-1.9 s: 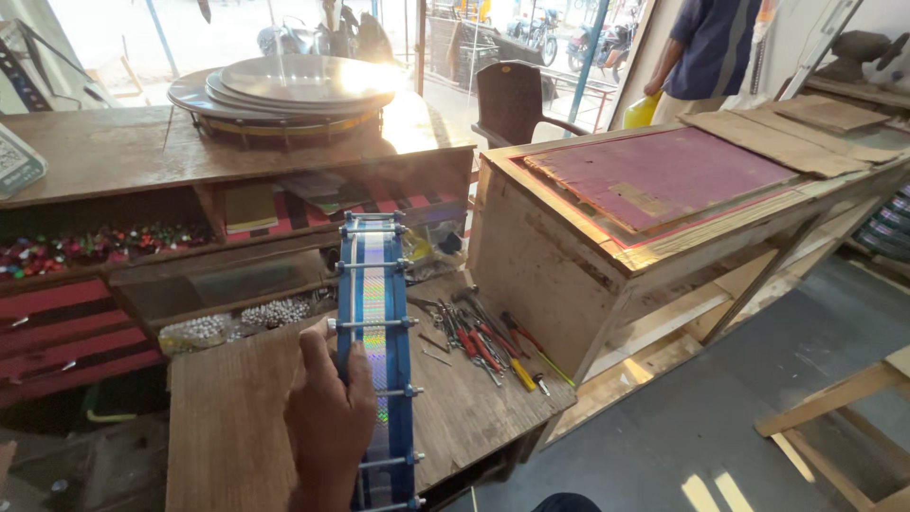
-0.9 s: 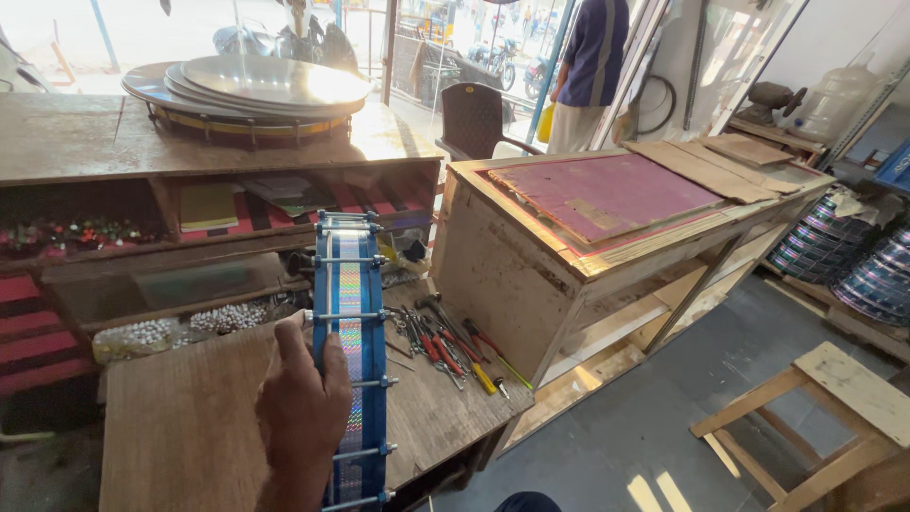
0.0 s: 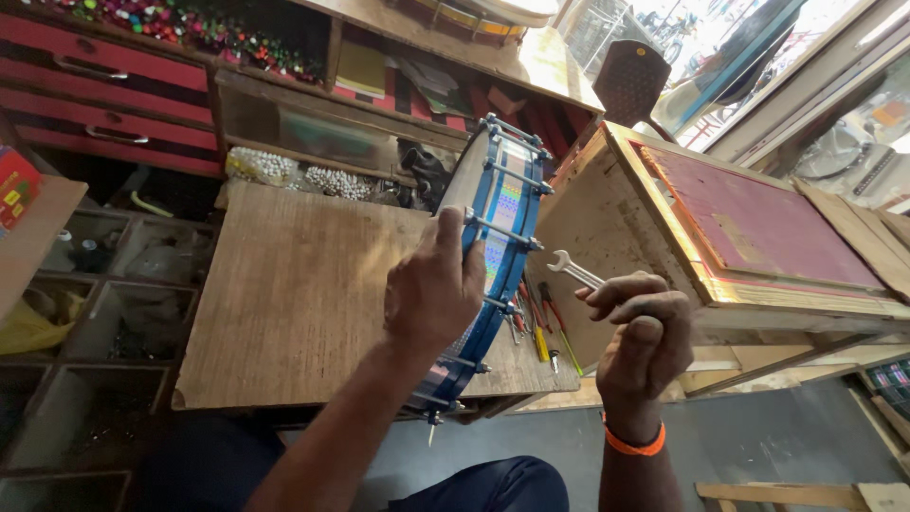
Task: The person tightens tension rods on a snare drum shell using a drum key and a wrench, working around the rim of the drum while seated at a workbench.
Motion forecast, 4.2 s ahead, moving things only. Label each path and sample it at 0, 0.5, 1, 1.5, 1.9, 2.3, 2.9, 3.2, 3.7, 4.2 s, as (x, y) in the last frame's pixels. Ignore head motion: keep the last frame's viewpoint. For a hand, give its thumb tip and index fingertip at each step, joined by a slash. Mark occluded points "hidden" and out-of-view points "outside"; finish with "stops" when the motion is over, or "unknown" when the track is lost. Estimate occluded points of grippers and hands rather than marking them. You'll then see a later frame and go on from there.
silver open-end wrench: (586, 277) (556, 269) (533, 277) (555, 252) (547, 210) (586, 203) (593, 267) (566, 279) (534, 282) (551, 207)
left hand: (480, 244)/(460, 217) (478, 246)/(459, 222) (476, 255)/(460, 202) (475, 260)/(463, 200) (469, 261)/(458, 214) (460, 261)/(444, 212) (469, 260)/(454, 206) (472, 263)/(457, 209) (465, 267)/(448, 207) (464, 264)/(450, 203)
right hand: (652, 322)/(624, 305) (568, 296)/(568, 302) (489, 342)/(501, 332) (574, 263)/(572, 268) (564, 146)/(550, 168) (620, 158)/(601, 149) (613, 277)/(623, 277) (569, 292)/(576, 295) (505, 321)/(509, 307) (577, 140)/(555, 168)

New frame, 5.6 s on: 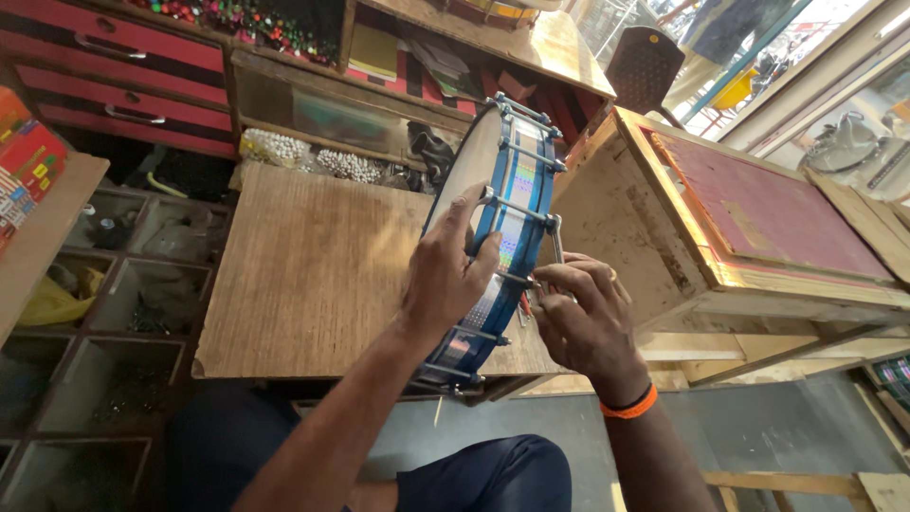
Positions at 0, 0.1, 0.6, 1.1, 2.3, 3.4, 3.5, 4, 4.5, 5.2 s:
silver open-end wrench: (559, 252) (560, 252) (581, 227) (554, 151) (614, 250) (572, 250) (572, 250) (572, 189) (579, 181) (522, 384)
left hand: (492, 236)/(478, 181) (491, 237)/(479, 182) (493, 238)/(479, 178) (488, 247)/(475, 194) (499, 234)/(484, 179) (493, 237)/(479, 179) (492, 237)/(482, 179) (497, 241)/(484, 183) (507, 242)/(487, 188) (454, 213)/(462, 203)
right hand: (532, 299)/(544, 299) (538, 287)/(550, 289) (631, 199)/(606, 186) (566, 105)/(557, 118) (682, 255)/(655, 256) (591, 241)/(583, 228) (585, 239)/(579, 226) (592, 108)/(563, 122) (604, 122)/(590, 133) (533, 327)/(518, 318)

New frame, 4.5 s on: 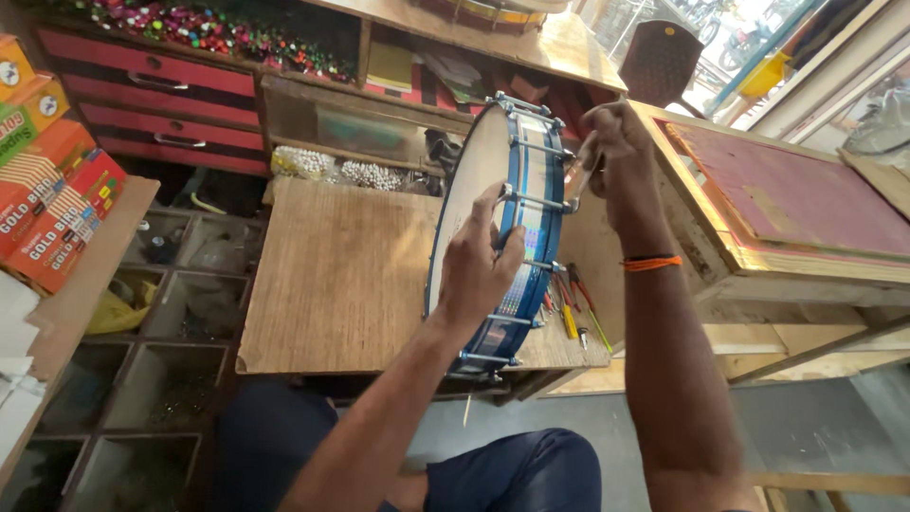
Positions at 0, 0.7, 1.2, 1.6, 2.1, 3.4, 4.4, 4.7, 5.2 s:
silver open-end wrench: (584, 174) (538, 368) (530, 381) (537, 362) (533, 352) (615, 237) (554, 240) (585, 200) (581, 189)
silver ring spanner used as drum key: hidden (456, 203) (409, 285) (457, 221) (474, 209) hidden hidden hidden hidden
left hand: (517, 232)/(496, 183) (468, 209)/(475, 200) (406, 279)/(411, 268) (458, 233)/(459, 214) (478, 210)/(483, 190) (509, 224)/(489, 201) (504, 227)/(483, 210) (512, 232)/(490, 214) (511, 232)/(487, 215)
right hand: (604, 116)/(592, 127) (547, 313)/(533, 306) (519, 318)/(512, 320) (532, 294)/(527, 303) (527, 285)/(519, 292) (642, 229)/(654, 221) (526, 280)/(546, 266) (607, 152)/(595, 162) (615, 118)/(594, 140)

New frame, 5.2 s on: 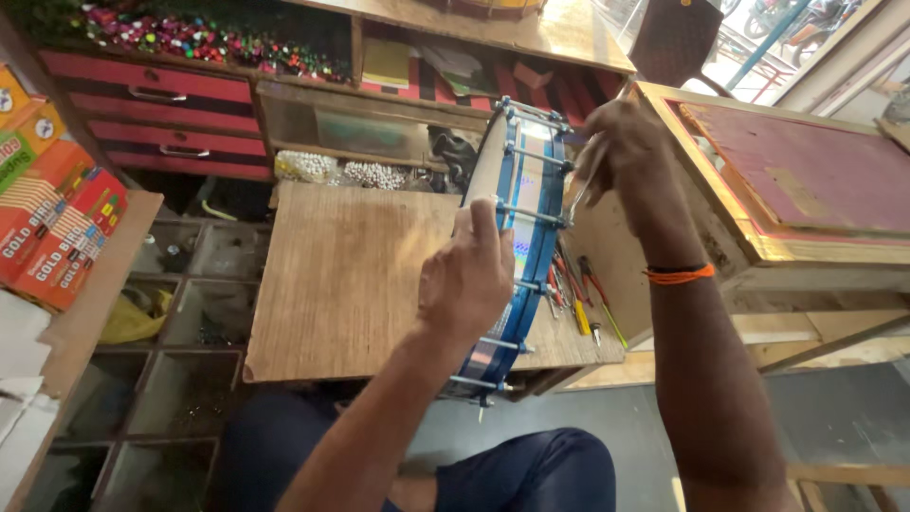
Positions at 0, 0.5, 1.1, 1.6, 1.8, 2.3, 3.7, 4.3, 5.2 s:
blue snare drum: (512, 249) (504, 249) (505, 243) (504, 237) (507, 234) (510, 249) (504, 241) (500, 242) (509, 268)
silver open-end wrench: (586, 185) (626, 240) (564, 255) (569, 224) (589, 192) (639, 181) (569, 238) (567, 197) (513, 440)
right hand: (620, 105)/(597, 130) (673, 249)/(676, 249) (540, 303)/(551, 299) (586, 225)/(589, 230) (610, 134)/(600, 146) (699, 109)/(680, 122) (534, 281)/(549, 260) (597, 116)/(574, 141) (504, 399)/(502, 378)

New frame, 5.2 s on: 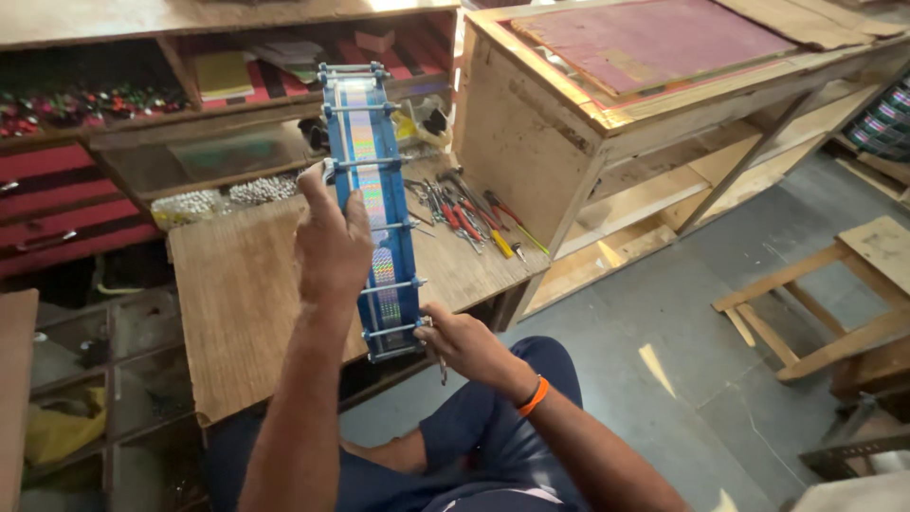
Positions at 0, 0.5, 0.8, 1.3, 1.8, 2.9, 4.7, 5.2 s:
blue snare drum: (373, 213) (357, 214) (374, 201) (355, 192) (364, 190) (378, 195) hidden hidden
silver open-end wrench: (441, 363) (429, 355) (427, 335) (411, 328) (415, 325) (418, 325) hidden hidden
silver ring spanner used as drum key: (326, 174) (302, 214) (276, 144) (311, 162) (323, 146) hidden hidden hidden
left hand: (355, 193)/(321, 166) (303, 150)/(288, 136) (284, 152)/(278, 132) (310, 165)/(309, 147) (331, 155)/(316, 142) (360, 165)/(336, 135) unknown
right hand: (419, 331)/(415, 314) (413, 304)/(400, 299) (418, 274)/(408, 275) (405, 268)/(396, 269) (404, 270)/(396, 271) (406, 272)/(400, 267) (443, 423)/(440, 424) (471, 381)/(466, 393)

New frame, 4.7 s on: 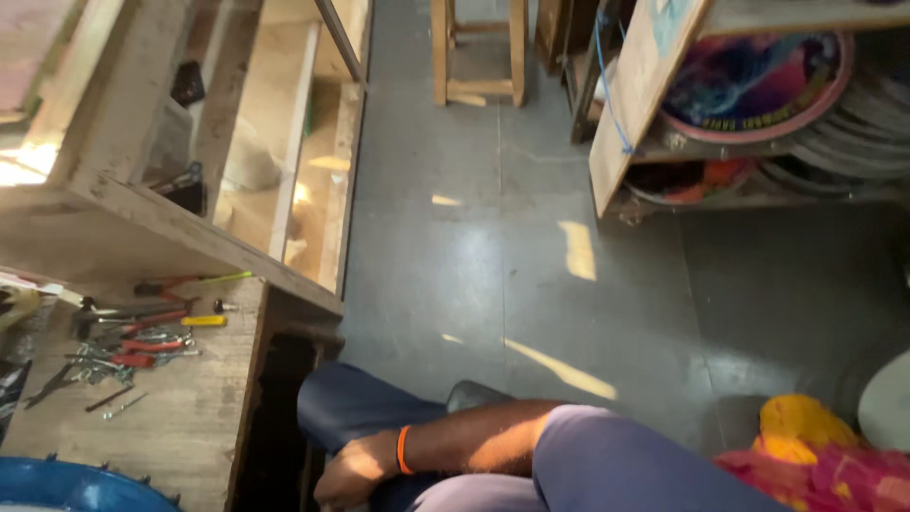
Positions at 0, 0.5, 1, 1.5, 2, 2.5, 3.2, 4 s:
silver open-end wrench: hidden hidden hidden (212, 157) (209, 160) (205, 163) (62, 396) outside
right hand: (333, 508)/(338, 501) (307, 457)/(321, 460) (286, 285)/(290, 298) (211, 164)/(210, 169) (182, 164)/(186, 166) (185, 175)/(197, 181) (43, 408)/(66, 407) outside

